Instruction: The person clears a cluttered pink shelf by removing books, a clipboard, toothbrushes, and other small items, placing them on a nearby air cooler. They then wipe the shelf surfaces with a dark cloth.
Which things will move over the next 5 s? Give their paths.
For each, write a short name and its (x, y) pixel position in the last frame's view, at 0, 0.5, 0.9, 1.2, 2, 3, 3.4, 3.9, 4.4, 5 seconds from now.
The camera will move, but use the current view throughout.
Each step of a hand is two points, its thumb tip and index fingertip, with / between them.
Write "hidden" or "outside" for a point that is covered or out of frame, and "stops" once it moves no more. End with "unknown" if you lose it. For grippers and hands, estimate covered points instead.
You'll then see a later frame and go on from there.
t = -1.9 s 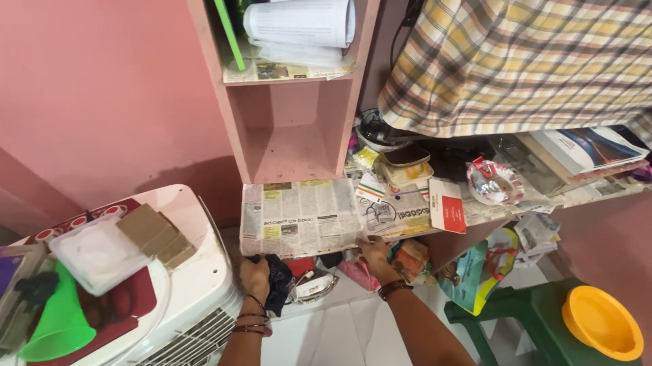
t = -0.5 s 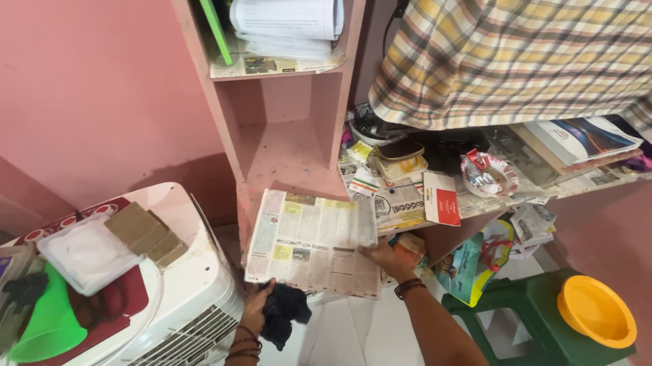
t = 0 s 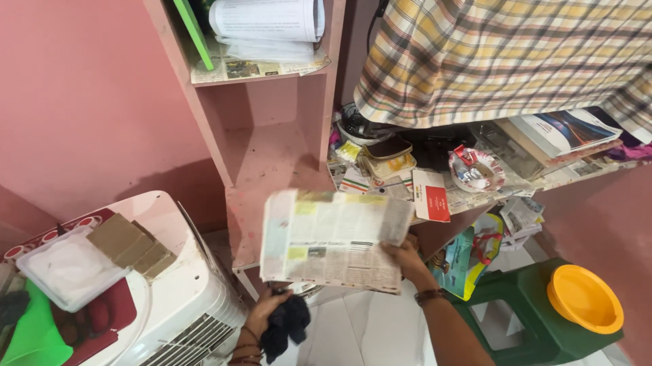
folded newspaper sheet: (334, 241) (400, 210) (375, 175) (370, 172) (377, 174) stops
dark cloth: (286, 323) (339, 277) (333, 269) (328, 262) (346, 256) (305, 255) (305, 261) (308, 234) (295, 167) (283, 87)
left hand: (291, 291)/(287, 288) (346, 248)/(339, 234) (337, 238)/(335, 233) (328, 233)/(328, 230) (322, 224)/(327, 226) (259, 240)/(290, 232) (281, 242)/(293, 239) (278, 241)/(281, 240) (281, 181)/(267, 172) (280, 173)/(263, 160)
right hand: (382, 244)/(381, 241) (424, 247)/(425, 241) (386, 200)/(391, 198) (374, 195)/(378, 197) (357, 240)/(357, 232) (318, 221)/(314, 220) (315, 246)/(306, 249) (317, 226)/(310, 224) (294, 172)/(300, 156) (277, 93)/(286, 74)

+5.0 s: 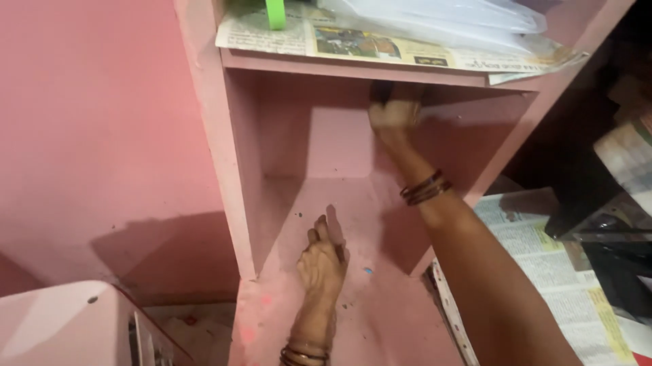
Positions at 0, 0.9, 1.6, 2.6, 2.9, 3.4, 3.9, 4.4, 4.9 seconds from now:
dark cloth: (387, 93) (368, 116) (274, 127) (285, 123) (292, 120) (287, 143) (284, 163) (365, 140) (426, 123)
left hand: (346, 247)/(321, 218) (334, 243)/(304, 218) (320, 243)/(295, 218) (321, 260)/(295, 235) (321, 254)/(295, 228) (324, 250)/(299, 229) (328, 252)/(303, 231) (327, 259)/(313, 236) (331, 267)/(316, 238)
right hand: (373, 103)/(402, 69) (351, 117)/(363, 104) (275, 123)/(278, 110) (272, 145)/(273, 132) (280, 93)/(279, 89) (286, 142)/(303, 115) (289, 190)/(280, 170) (335, 118)/(335, 122) (431, 132)/(434, 126)

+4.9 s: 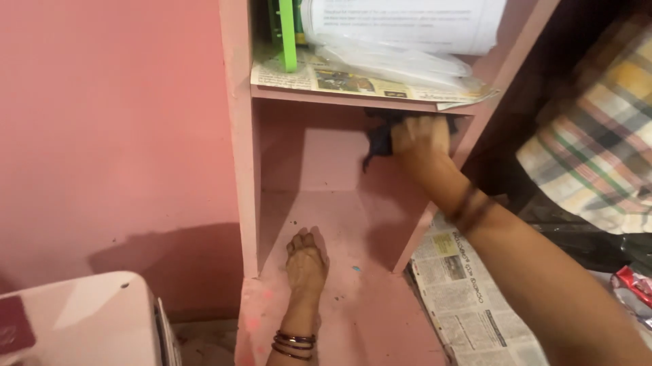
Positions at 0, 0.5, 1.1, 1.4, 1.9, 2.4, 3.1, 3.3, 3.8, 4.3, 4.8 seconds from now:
dark cloth: (397, 132) (387, 187) (386, 126) (369, 139) (377, 136) (406, 146) (304, 131) (257, 136) (272, 173) (293, 180) (296, 141)
left hand: (323, 256)/(310, 231) (322, 243)/(318, 235) (325, 256)/(322, 235) (330, 286)/(317, 246) (317, 264)/(308, 240) (316, 257)/(312, 244) (289, 228)/(270, 215) (285, 228)/(264, 216) (279, 240)/(264, 226) (298, 205)/(288, 174) (321, 158)/(301, 127)
right hand: (401, 140)/(404, 135) (384, 220)/(383, 204) (366, 149)/(376, 134) (351, 145)/(360, 132) (372, 154)/(378, 140) (401, 174)/(409, 155) (305, 114)/(309, 108) (282, 110)/(281, 110) (273, 193)/(268, 171) (367, 192)/(363, 173) (408, 159)/(417, 165)

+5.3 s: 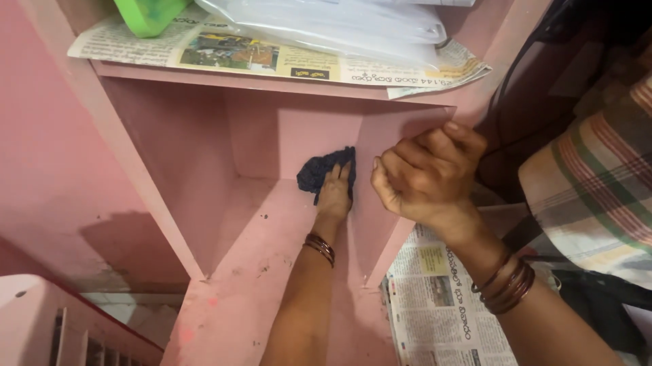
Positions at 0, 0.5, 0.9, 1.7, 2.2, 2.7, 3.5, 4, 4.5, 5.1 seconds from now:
dark cloth: (326, 173) (324, 186) (313, 193) (306, 279) (305, 231) (303, 313) (336, 276) (321, 221) (310, 203) (278, 207)
left hand: (343, 196)/(349, 161) (344, 195)/(339, 190) (347, 198)/(344, 173) (345, 285)/(352, 263) (342, 240)/(339, 222) (347, 333)/(356, 313) (292, 277)/(286, 261) (263, 275)/(257, 255) (255, 269)/(244, 249) (246, 281)/(241, 247)
right hand: (379, 154)/(392, 165) (389, 156)/(401, 171) (384, 155)/(395, 164) (381, 151)/(393, 166) (376, 154)/(387, 166) (373, 164)/(385, 165) (307, 282)/(323, 246) (300, 214)/(328, 200) (289, 191)/(318, 184) (255, 202)/(257, 190)

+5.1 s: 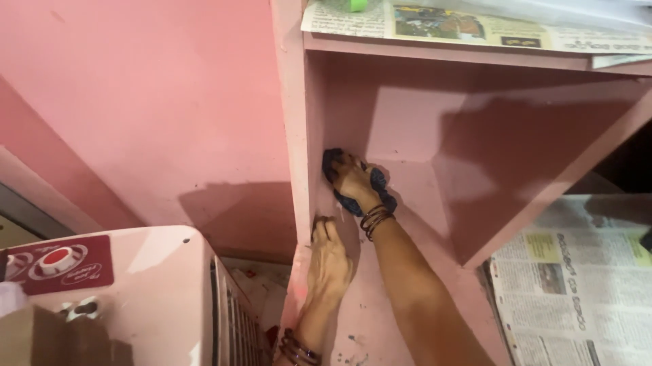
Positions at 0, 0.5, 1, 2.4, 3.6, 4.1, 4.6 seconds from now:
dark cloth: (356, 182) (380, 235) (400, 191) (411, 233) (387, 256) (454, 275) (460, 304)
left hand: (338, 255)/(333, 221) (328, 257)/(334, 235) (309, 251)/(304, 241) (304, 315)/(301, 328) (302, 331)/(292, 319) outside/(285, 340) (304, 364)/(285, 342)
right hand: (333, 176)/(333, 164) (361, 231)/(356, 214) (384, 181)/(392, 167) (390, 245)/(393, 222) (371, 275)/(363, 244) (455, 309)/(434, 283) (468, 346)/(446, 314)

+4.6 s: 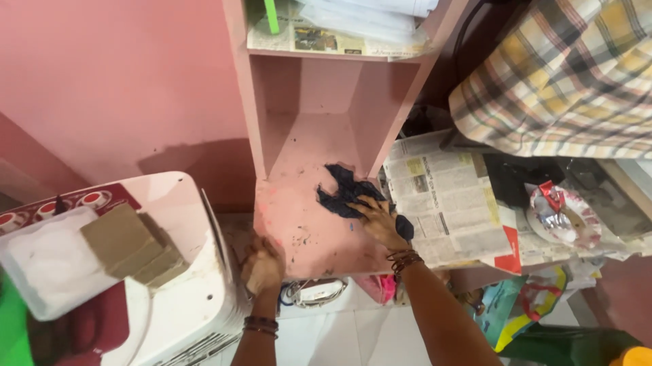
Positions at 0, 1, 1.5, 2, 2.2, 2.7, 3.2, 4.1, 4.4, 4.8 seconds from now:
dark cloth: (358, 198) (316, 234) (358, 214) (336, 183) (307, 205) (306, 285) (367, 231) (283, 201) (291, 220) (284, 258)
left hand: (268, 240)/(254, 233) (272, 286)/(255, 268) (285, 267)/(252, 253) (284, 266)/(255, 251) (283, 267)/(254, 249) (249, 293)/(261, 285) (278, 277)/(259, 264) (278, 278)/(259, 268) (281, 280)/(258, 267) (276, 314)/(266, 307)
right hand: (363, 220)/(351, 206) (331, 228)/(323, 225) (350, 224)/(360, 195) (321, 188)/(324, 174) (287, 215)/(287, 198) (285, 304)/(261, 294) (355, 234)/(366, 213) (251, 207)/(254, 194) (253, 235)/(256, 217) (254, 275)/(253, 262)

